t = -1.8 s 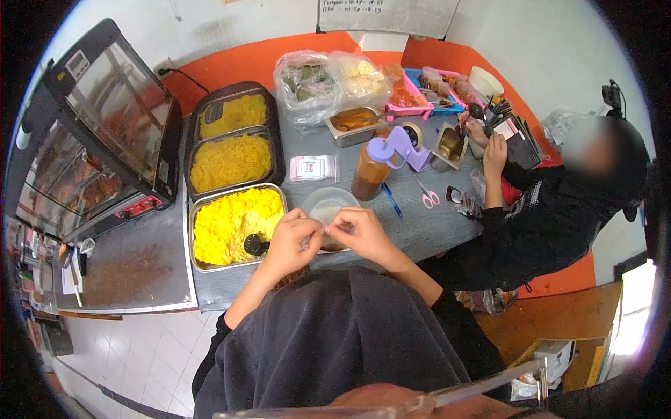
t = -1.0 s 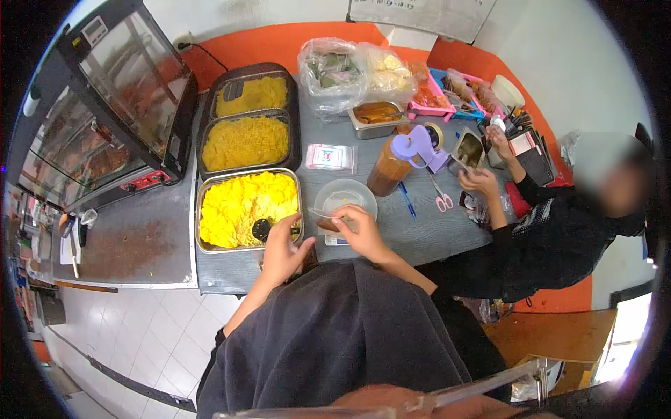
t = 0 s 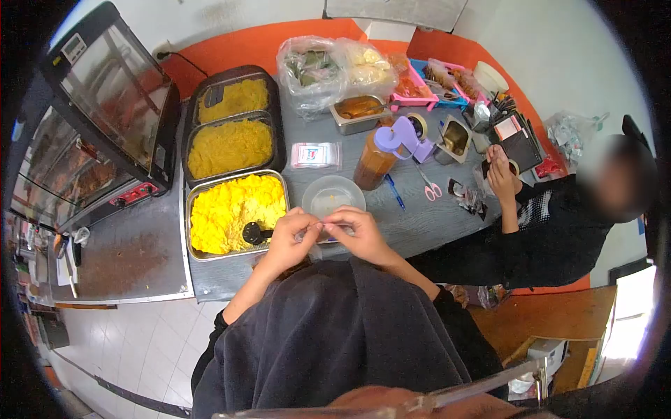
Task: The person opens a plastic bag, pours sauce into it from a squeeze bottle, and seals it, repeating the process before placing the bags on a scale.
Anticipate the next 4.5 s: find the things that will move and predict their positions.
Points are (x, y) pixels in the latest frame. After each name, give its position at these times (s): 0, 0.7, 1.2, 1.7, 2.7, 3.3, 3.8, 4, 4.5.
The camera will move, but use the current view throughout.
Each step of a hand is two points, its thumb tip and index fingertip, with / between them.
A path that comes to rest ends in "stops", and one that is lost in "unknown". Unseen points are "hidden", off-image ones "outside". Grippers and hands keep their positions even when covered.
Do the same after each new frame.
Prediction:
small clear zip bag for sauce: (324, 233) (297, 255) stops
bunch of empty clear zip bags: hidden (274, 244) (297, 234) (293, 236) (299, 233) (294, 223) (319, 234) (312, 226) (321, 230)
small clear zip bag for sauce: hidden hidden hidden hidden hidden (324, 206) (325, 220) (323, 216) (331, 211)
left hand: (319, 227)/(318, 230) (286, 247)/(272, 220) (303, 217)/(307, 195) (266, 200)/(283, 186) (278, 202)/(300, 190) (303, 217)/(301, 205) (323, 226)/(320, 221) (315, 224)/(314, 216) (326, 227)/(331, 200)
right hand: (332, 220)/(327, 220) (292, 235)/(297, 227) (342, 199)/(342, 194) (328, 226)/(324, 224) (333, 246)/(337, 240) (334, 209)/(341, 209) (329, 222)/(332, 222) (332, 212)/(337, 212) (334, 221)/(331, 206)

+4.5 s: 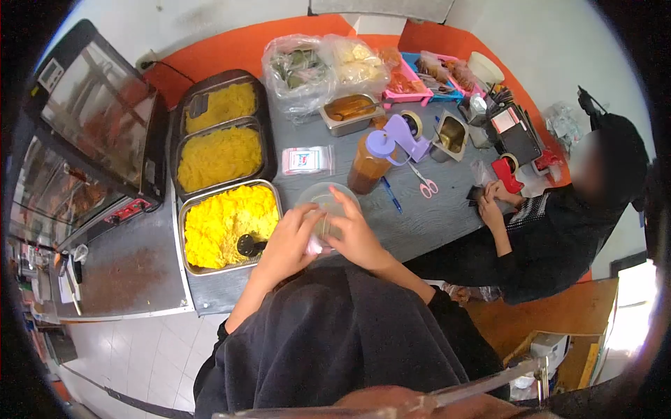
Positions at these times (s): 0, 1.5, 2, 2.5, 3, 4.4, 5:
sauce squeeze bottle with purple cap: (371, 162) (375, 140) (364, 156) (376, 173) (376, 173) (376, 173) (352, 166)
bunch of empty clear zip bags: (313, 246) (294, 242) (294, 240) (293, 237) (288, 252) (316, 248) (306, 248)
small clear zip bag for sauce: (324, 224) (302, 221) (312, 212) (314, 228) stops
small clear zip bag for sauce: hidden hidden hidden hidden (306, 224) (334, 231) (292, 212)
left hand: (319, 242)/(322, 216) (300, 215)/(299, 173) (331, 220)/(324, 187) (308, 229)/(296, 196) (309, 234)/(320, 206) (324, 249)/(327, 215) (310, 228)/(298, 186)
right hand: (327, 234)/(323, 219) (375, 149)/(359, 133) (354, 186)/(370, 146) (352, 216)/(363, 196) (313, 226)/(310, 221) (329, 238)/(328, 221) (345, 182)/(371, 145)

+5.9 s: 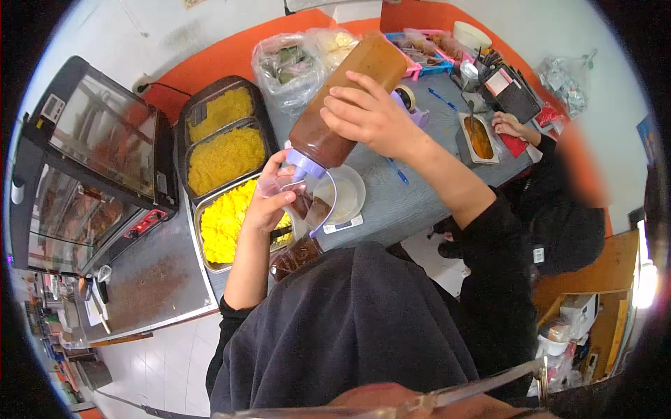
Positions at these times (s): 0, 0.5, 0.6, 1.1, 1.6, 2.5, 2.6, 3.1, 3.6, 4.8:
sauce squeeze bottle with purple cap: (344, 107) (351, 116) (368, 131) (377, 142) stops
bunch of empty clear zip bags: (290, 220) (311, 184) (314, 178) (308, 220) (309, 211) (311, 260) (319, 272) (298, 275) (342, 241) (333, 266)
small clear zip bag for sauce: (320, 207) (320, 207) (321, 206) (321, 203) (327, 205) (329, 251) (328, 264) (310, 268) (316, 265) (316, 265)
small clear zip bag for sauce: (300, 200) (303, 186) (320, 199) (347, 194) (347, 194) (347, 194) (347, 194) (347, 194) (347, 212) (340, 246)
left hand: (296, 197)/(289, 151) (317, 185)/(304, 144) (333, 189)/(322, 156) (314, 225)/(318, 205) (318, 205)/(318, 190) (325, 247)/(323, 246) (328, 259)/(326, 258) (301, 261)/(296, 259) (353, 228)/(333, 211) (339, 254)/(335, 254)
right hand: (345, 123)/(327, 113) (347, 145)/(364, 99) (354, 145)/(379, 109) (398, 179)/(414, 158) (323, 219)/(321, 201) (340, 237)/(335, 236) (337, 249)/(335, 247) (342, 239)/(362, 234) (367, 204)/(363, 200) (341, 248)/(347, 241)

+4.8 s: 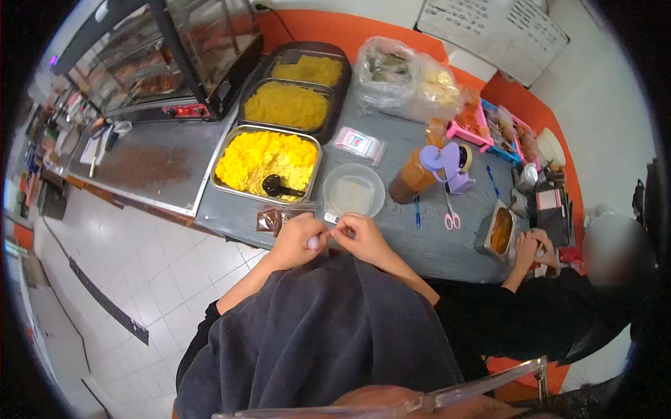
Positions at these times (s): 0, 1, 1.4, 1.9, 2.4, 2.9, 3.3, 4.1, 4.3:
sauce squeeze bottle with purple cap: (416, 175) (416, 175) (416, 175) (416, 175) (416, 175) (411, 164) (421, 137) (431, 143) (407, 156)
bunch of empty clear zip bags: (313, 242) (321, 250) (345, 219) (334, 208) (348, 227) (323, 213) (325, 203) (323, 205) (335, 183)
small clear zip bag for sauce: hidden (338, 230) (363, 222) (352, 205) (367, 214) (337, 188) (342, 179) (346, 186) (352, 182)
left hand: (326, 236)/(323, 233) (332, 239)/(351, 216) (365, 220)/(360, 214) (342, 204)/(335, 203) (353, 229)/(372, 203) (342, 198)/(344, 157) (349, 189)/(360, 146) (352, 171)/(366, 135) (358, 172)/(368, 132)
right hand: (331, 232)/(339, 230) (346, 225)/(345, 220) (364, 218)/(364, 216) (363, 211)/(366, 213) (360, 222)/(364, 212) (392, 172)/(424, 156) (420, 147)/(415, 127) (425, 152)/(426, 127) (403, 173)/(422, 135)

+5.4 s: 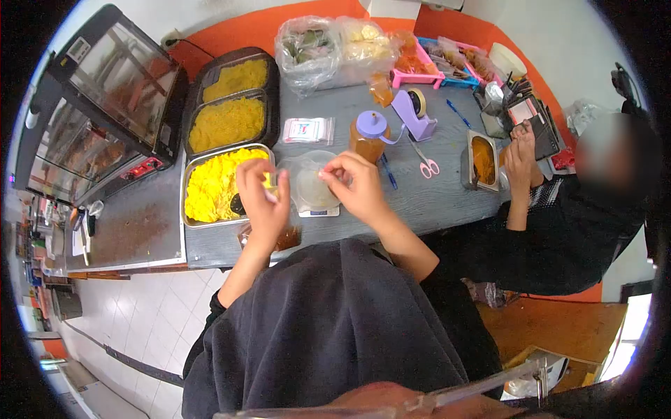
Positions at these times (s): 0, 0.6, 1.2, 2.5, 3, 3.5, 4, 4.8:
sauce squeeze bottle with purple cap: (368, 139) (368, 139) (368, 139) (349, 94) (367, 94) (371, 131) (393, 143) (390, 124)
bunch of empty clear zip bags: (272, 196) (300, 205) (302, 208) (282, 216) (290, 212) hidden hidden (317, 169)
small clear zip bag for sauce: (305, 178) (319, 195) (318, 201) (281, 184) (299, 181) (309, 178) (315, 185) (322, 185)
left hand: (291, 181)/(283, 162) (317, 198)/(311, 199) (308, 201)/(304, 204) (284, 179)/(289, 135) (293, 173)/(301, 130) (318, 190)/(312, 162) (353, 186)/(338, 165) (334, 174)/(322, 164)
right hand: (326, 175)/(329, 171) (321, 195)/(322, 195) (324, 199)/(323, 187) (348, 110)/(332, 99) (363, 109)/(346, 96) (355, 147)/(385, 116) (376, 158)/(413, 130) (384, 135)/(370, 120)

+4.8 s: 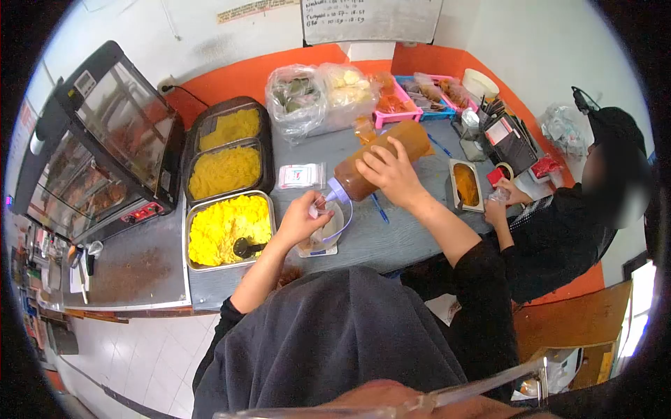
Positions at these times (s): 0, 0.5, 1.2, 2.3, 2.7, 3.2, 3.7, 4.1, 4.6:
sauce squeeze bottle with purple cap: (377, 163) (357, 176) stops
bunch of empty clear zip bags: (316, 211) (303, 212) (304, 227) (328, 250) (304, 274) (257, 257) (299, 255) (288, 264) (282, 290)
small clear zip bag for sauce: (337, 222) (337, 222) (337, 222) (337, 222) (337, 222) (302, 237) (321, 249) (318, 256) (293, 274)
small clear zip bag for sauce: (321, 224) (312, 223) (330, 227) (343, 256) (320, 257) (279, 244) (289, 218) stops
left hand: (331, 214)/(320, 205) (326, 217)/(307, 204) (327, 226)/(326, 222) (348, 244)/(347, 245) (319, 263)/(317, 262) (269, 239)/(270, 240) (319, 255)/(315, 235) (306, 255)/(306, 252) (292, 276)/(290, 273)
right hand: (373, 174)/(360, 162) (345, 187)/(364, 159) (336, 212)/(331, 209) (363, 250)/(360, 247) (328, 260)/(346, 265) (302, 256)/(307, 248) (324, 238)/(323, 234) (324, 249)/(320, 247) (296, 266)/(292, 263)

